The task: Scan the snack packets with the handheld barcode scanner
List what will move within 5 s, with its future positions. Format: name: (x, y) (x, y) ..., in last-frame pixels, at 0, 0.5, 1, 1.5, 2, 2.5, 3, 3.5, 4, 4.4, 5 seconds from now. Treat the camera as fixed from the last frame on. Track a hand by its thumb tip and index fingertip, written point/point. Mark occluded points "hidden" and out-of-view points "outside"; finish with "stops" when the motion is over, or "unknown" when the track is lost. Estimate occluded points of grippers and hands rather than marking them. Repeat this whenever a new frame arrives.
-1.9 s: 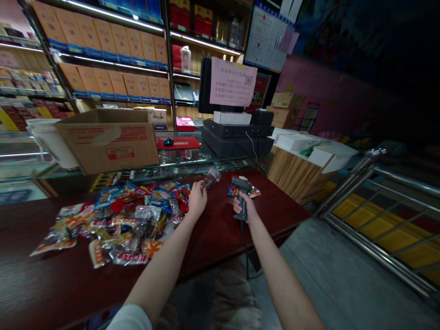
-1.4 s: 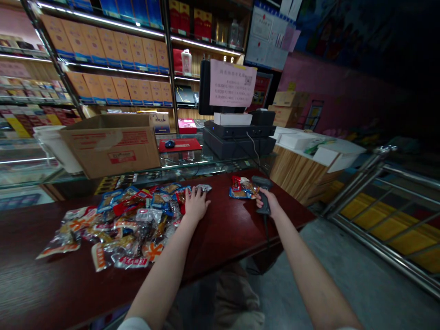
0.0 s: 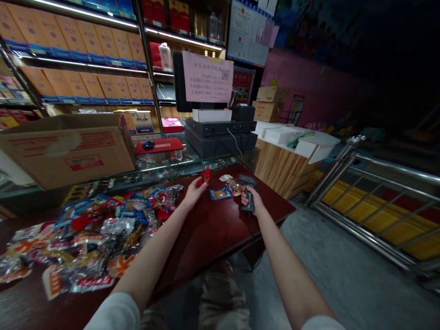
handheld barcode scanner: (249, 191) (217, 201) (214, 206) (219, 203) (258, 195) (257, 194) (257, 194) (253, 196) (216, 207) stops
small red snack packet: (204, 177) (186, 181) (185, 185) (177, 182) (171, 190) (165, 200) stops
blue-edged snack packet: (220, 194) (220, 194) (220, 194) (220, 194) (220, 194) (220, 194) (220, 193) (191, 184) (187, 186) (187, 187) (183, 185)
left hand: (209, 184)/(203, 176) (186, 197)/(183, 181) (183, 199)/(183, 183) (179, 198)/(176, 184) (189, 202)/(182, 194) (199, 200)/(192, 196) (216, 198)/(214, 193) (194, 189)/(188, 186) (186, 190)/(188, 185) (186, 191)/(188, 188) (183, 191)/(182, 191)
right hand: (244, 185)/(245, 189) (212, 199)/(213, 201) (208, 203)/(207, 206) (214, 199)/(214, 200) (252, 189)/(252, 191) (254, 188)/(252, 191) (253, 188)/(252, 191) (245, 191)/(246, 194) (209, 202)/(208, 206) (209, 205)/(208, 208) (212, 203)/(210, 204)

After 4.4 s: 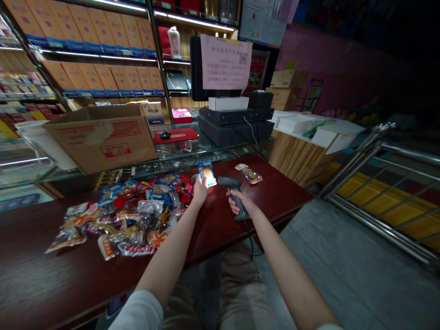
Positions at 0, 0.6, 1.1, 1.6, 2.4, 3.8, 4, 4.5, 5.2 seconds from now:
handheld barcode scanner: (235, 194) (237, 192) (270, 182) (274, 181) (274, 182) (227, 194) (230, 196) (223, 198) (153, 211)
blue-edged snack packet: (207, 174) (204, 172) (206, 181) (207, 192) stops
clear packet of golden snack: (249, 173) (249, 173) (249, 173) (249, 173) hidden (203, 179) (203, 180) (189, 182) (188, 194)
left hand: (205, 178)/(206, 175) (203, 177)/(201, 178) (202, 181)/(200, 177) (239, 180)/(232, 178) unknown
right hand: (229, 190)/(227, 194) (232, 188)/(230, 190) (264, 176)/(266, 180) (271, 176)/(269, 179) (272, 175)/(270, 179) (220, 190)/(220, 191) (224, 191)/(223, 192) (222, 195)/(223, 198) (191, 199)/(198, 193)

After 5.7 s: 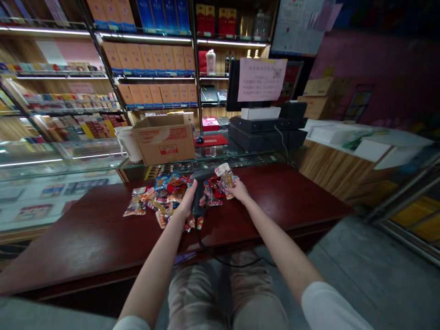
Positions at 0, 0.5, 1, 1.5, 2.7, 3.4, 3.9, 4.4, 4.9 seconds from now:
handheld barcode scanner: (199, 190) (200, 189) (201, 190) (202, 186) (216, 184) (219, 188) (201, 181) stops
blue-edged snack packet: (239, 191) (239, 191) (239, 191) (239, 191) (242, 173) (240, 172) (265, 171) (257, 174) (257, 174)
clear packet of golden snack: (226, 180) (230, 177) (228, 179) (260, 177) (269, 180) stops
left hand: (197, 177)/(207, 186) (197, 180)/(208, 189) (199, 182)/(207, 191) (201, 173)/(211, 187) (215, 177)/(221, 193) (221, 179)/(225, 192) (199, 171)/(207, 183) (201, 171)/(208, 182) (202, 172)/(209, 187)
right hand: (225, 189)/(228, 184) (228, 188)/(231, 183) (226, 190)/(228, 185) (261, 181)/(266, 176) (247, 170)/(243, 172) (246, 173)/(242, 172) (253, 177)/(261, 169) unknown

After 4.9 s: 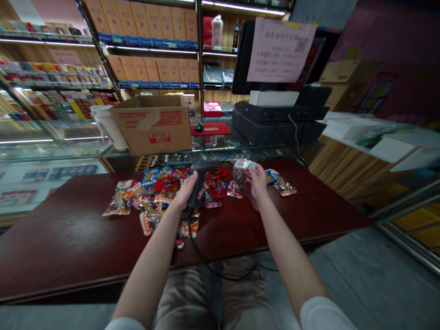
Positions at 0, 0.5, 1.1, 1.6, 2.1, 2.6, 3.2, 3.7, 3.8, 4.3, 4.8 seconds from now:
handheld barcode scanner: (198, 182) (203, 181) (202, 182) (194, 180) (193, 179) (196, 182) (201, 181) (191, 176) (188, 176) (190, 177) (191, 178)
clear packet of dark snack: (240, 176) (235, 178) (235, 179) (260, 186) stops
small red snack packet: (218, 190) (218, 190) (218, 190) (218, 190) (221, 186) (238, 167) (230, 171) (256, 172) (256, 178) stops
left hand: (198, 169)/(206, 187) (201, 173)/(210, 185) (200, 172)/(211, 186) (193, 168)/(202, 181) (190, 164)/(199, 177) (194, 168)/(205, 177) (200, 173)/(207, 182) (187, 164)/(199, 175) (184, 163)/(196, 175) (187, 164)/(198, 174) (189, 166)/(200, 177)
right hand: (248, 167)/(249, 166) (242, 169)/(241, 168) (241, 169)/(241, 167) (266, 173)/(278, 166) (217, 191)/(222, 186) (232, 177)/(240, 173) (228, 180)/(235, 177) (254, 177)/(261, 172) (256, 175)/(266, 168) (217, 173)/(220, 173) (216, 177)/(222, 173)

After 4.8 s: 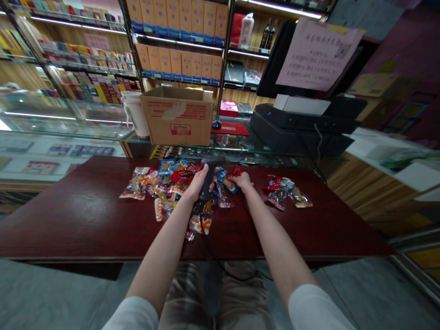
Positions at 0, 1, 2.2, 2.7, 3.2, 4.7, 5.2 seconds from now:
handheld barcode scanner: (208, 174) (220, 179) (224, 181) (212, 177) (207, 172) (223, 182) (211, 174)
long red snack packet: (235, 172) (265, 169) (263, 174) (287, 179) (306, 200) stops
blue-edged snack packet: (230, 184) (230, 184) (230, 184) (230, 184) (230, 184) (252, 173) (272, 181)
left hand: (208, 161)/(217, 174) (222, 170)/(224, 184) (227, 177)/(227, 189) (214, 165)/(220, 176) (206, 158)/(212, 170) (225, 175)/(226, 187) (212, 162)/(219, 174)
right hand: (229, 177)/(235, 174) (251, 174)/(260, 171) (256, 167)/(259, 168) (277, 175)/(291, 173) (238, 180)/(242, 174) (263, 164)/(247, 164) (274, 179)/(279, 173)

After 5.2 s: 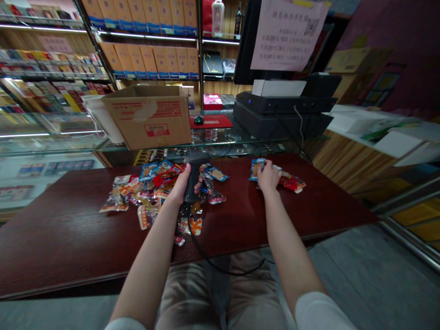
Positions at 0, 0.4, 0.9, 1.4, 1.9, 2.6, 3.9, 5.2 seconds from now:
handheld barcode scanner: (193, 172) (190, 172) (191, 172) (205, 177) (210, 184) (190, 169) (199, 175) (194, 166)
blue-edged snack packet: (258, 170) (247, 173) (247, 173) hidden hidden hidden hidden hidden
blue-edged snack packet: (217, 174) (217, 174) (222, 175) (243, 168) (236, 170) (250, 169) (250, 169) hidden
clear packet of dark snack: (214, 192) (214, 192) (214, 192) (214, 192) (214, 192) (214, 192) (228, 164) (247, 167)
left hand: (191, 160)/(202, 171) (187, 158)/(199, 168) (187, 159)/(200, 169) (203, 170)/(212, 181) (211, 176)/(213, 190) (184, 156)/(198, 168) (196, 163)/(206, 176) (191, 154)/(202, 165)
right hand: (260, 167)/(264, 161) (223, 172)/(227, 168) (213, 163)/(216, 163) (248, 160)/(251, 161) (240, 162)/(244, 162) (221, 177)/(225, 174) (230, 175)/(230, 166) (230, 173)/(232, 171)

